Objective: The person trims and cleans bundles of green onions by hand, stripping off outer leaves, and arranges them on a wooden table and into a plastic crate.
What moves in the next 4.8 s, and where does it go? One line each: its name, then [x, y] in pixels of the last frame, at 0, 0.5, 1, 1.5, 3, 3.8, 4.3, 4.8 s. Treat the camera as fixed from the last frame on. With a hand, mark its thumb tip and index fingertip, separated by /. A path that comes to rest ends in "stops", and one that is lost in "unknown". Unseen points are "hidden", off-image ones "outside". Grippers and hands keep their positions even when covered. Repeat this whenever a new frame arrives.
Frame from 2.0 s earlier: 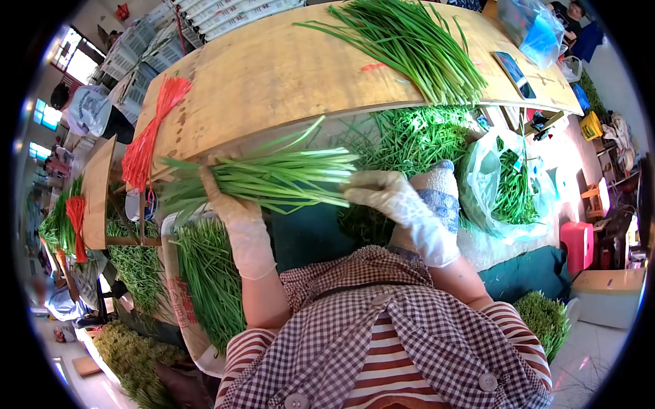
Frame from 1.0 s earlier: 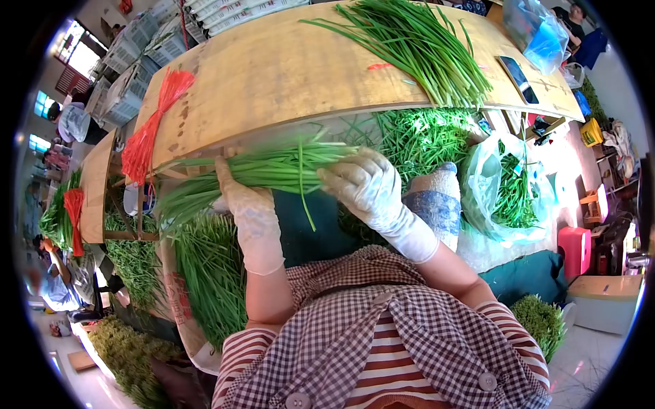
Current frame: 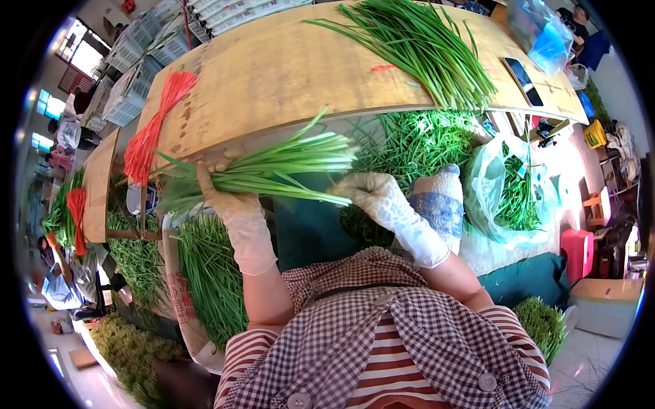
bunch of green onions: [258, 172] [263, 176] [265, 178] [264, 181] [246, 179] [195, 206] [273, 155] [243, 164]
left hand: [197, 165]/[206, 164] [208, 171]/[212, 173] [215, 162]/[225, 161] [225, 161]/[234, 159] [220, 158]/[228, 159] [152, 207]/[160, 210] [317, 158]/[308, 148] [286, 158]/[278, 154]
right hand: [340, 193]/[337, 188] [356, 169]/[361, 142] [358, 165]/[360, 154] [339, 170]/[336, 145] [328, 215]/[330, 194] [407, 164]/[403, 166] [360, 180]/[361, 168] [420, 168]/[422, 163]

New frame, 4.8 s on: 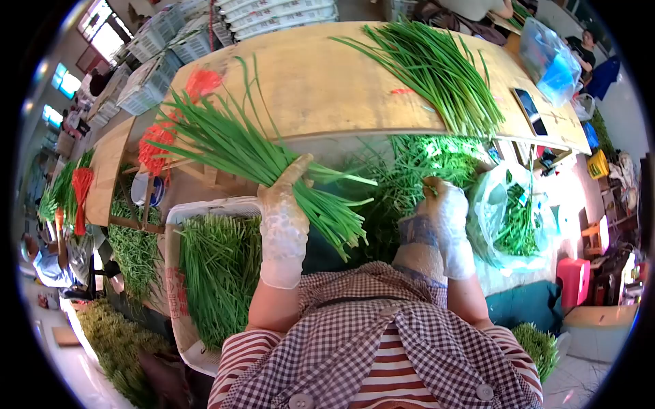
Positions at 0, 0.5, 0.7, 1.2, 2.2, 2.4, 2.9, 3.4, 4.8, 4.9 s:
bunch of green onions: [268, 166] [281, 160] [283, 155] [215, 170] [262, 167] [246, 173] [286, 182] [276, 180] [299, 182] [301, 183]
left hand: [309, 166]/[302, 161] [324, 163]/[323, 158] [326, 161]/[325, 157] [261, 156]/[258, 157] [312, 169]/[309, 165] [288, 171]/[288, 164] [313, 164]/[307, 159] [231, 155]/[239, 157] [235, 158]/[242, 183] [238, 159]/[246, 183]
right hand: [429, 187]/[431, 184] [361, 178]/[357, 164] [367, 184]/[365, 172] [433, 191]/[432, 181] [391, 210]/[390, 198] [420, 196]/[419, 186] [444, 80]/[437, 82] [452, 123]/[456, 110] [415, 182]/[412, 166] [401, 193]/[397, 176]

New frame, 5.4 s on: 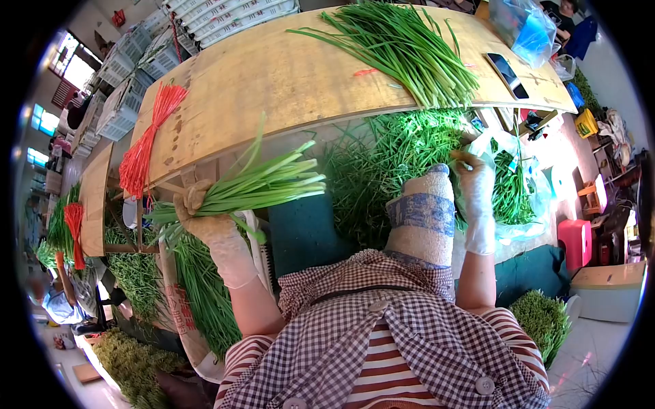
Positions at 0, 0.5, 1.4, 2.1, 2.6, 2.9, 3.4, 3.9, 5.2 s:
bunch of green onions: [237, 192] [266, 205] [239, 206] [266, 203] [240, 197] [250, 194] [252, 195] [231, 195] [239, 196]
left hand: [179, 194]/[188, 208] [202, 184]/[213, 198] [174, 199]/[185, 209] [208, 178]/[214, 197] [181, 189]/[189, 204] [192, 180]/[201, 194] [204, 175]/[211, 187] [177, 193]/[187, 202] [179, 193]/[188, 205]
right hand: [456, 155]/[454, 150] [337, 197]/[333, 183] [397, 181]/[399, 173] [331, 183]/[324, 172] [405, 158]/[403, 143] [345, 186]/[346, 177] [341, 195]/[342, 183] [409, 155]/[411, 143] [394, 150]/[394, 139]

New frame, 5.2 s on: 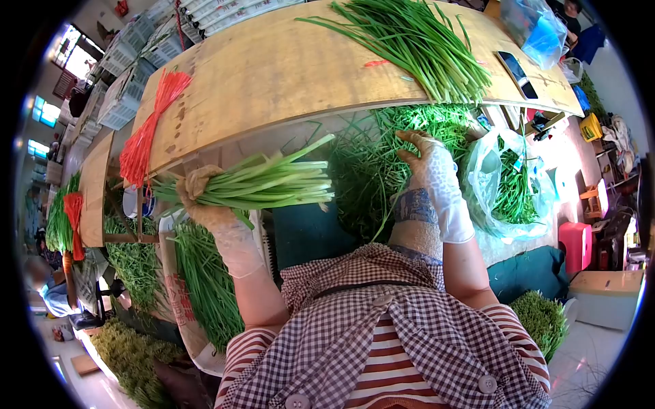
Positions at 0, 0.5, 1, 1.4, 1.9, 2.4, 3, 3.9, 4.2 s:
bunch of green onions: [244, 186] [266, 185] [233, 192] [235, 191] [255, 185] [260, 181] [201, 197] [296, 81] [298, 102]
left hand: [181, 181]/[191, 194] [199, 169]/[209, 187] [169, 193]/[182, 206] [167, 193]/[179, 206] [186, 179]/[201, 192] [197, 164]/[208, 181] [144, 201]/[157, 212] [286, 142]/[301, 142] [299, 132]/[305, 126]
right hand: [405, 143]/[405, 132] [337, 179]/[333, 174] [457, 133]/[446, 132] [404, 158]/[405, 150] [364, 176]/[360, 168] [355, 179]/[351, 171] [464, 164]/[470, 155] [315, 155]/[328, 136] [330, 144]/[342, 130]

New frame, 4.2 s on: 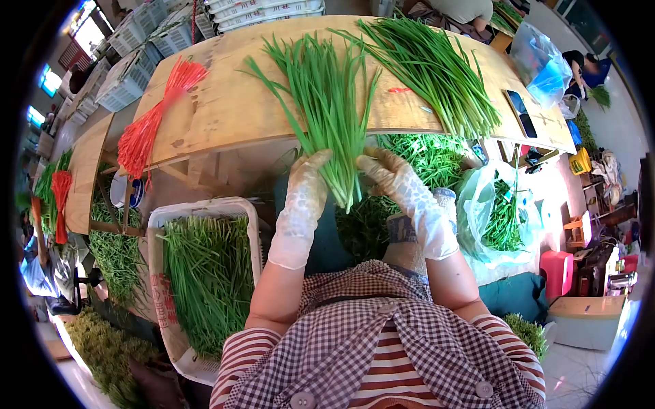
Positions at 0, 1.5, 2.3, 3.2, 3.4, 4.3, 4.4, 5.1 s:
bunch of green onions: [327, 118] [326, 110] [330, 113] [318, 112] [310, 113] [299, 106] [281, 104] [326, 113]
left hand: [325, 148]/[330, 143] [323, 137]/[331, 136] [322, 135]/[329, 134] [336, 146]/[346, 140] [327, 146]/[342, 142] [319, 136]/[317, 132] [314, 120]/[318, 120] [364, 145]/[364, 140]
right hand: [357, 165]/[364, 151] [332, 158]/[340, 164] [420, 198]/[427, 193] [361, 169]/[365, 169] [356, 157]/[354, 161] [383, 226]/[387, 221] [405, 196]/[412, 197] [388, 170]/[379, 177]

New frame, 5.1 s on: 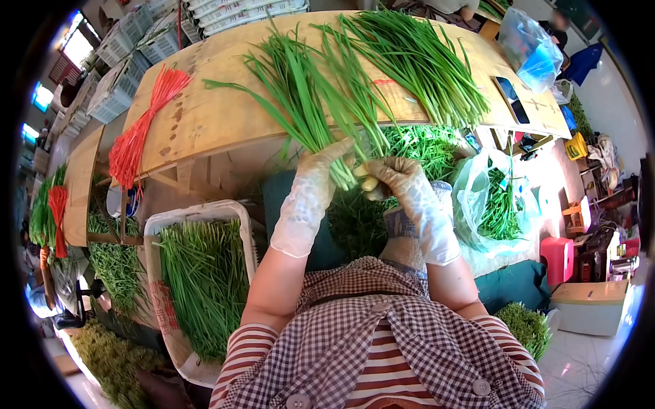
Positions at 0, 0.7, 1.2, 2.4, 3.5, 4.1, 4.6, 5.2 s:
bunch of green onions: [305, 110] [286, 109] [299, 103] [294, 101] [281, 104] [303, 100] [293, 101] [301, 101]
left hand: [345, 140]/[345, 136] [327, 140]/[325, 141] [343, 145]/[335, 141] [340, 136]/[334, 132] [316, 135]/[313, 130] [347, 135]/[337, 127] [339, 131]/[329, 128] [348, 144]/[336, 136]
right hand: [370, 165]/[362, 172] [386, 153]/[374, 161] [357, 173]/[358, 175] [361, 155]/[362, 159] [400, 149]/[393, 156] [365, 153]/[359, 153] [384, 177]/[386, 179] [349, 158]/[358, 159]

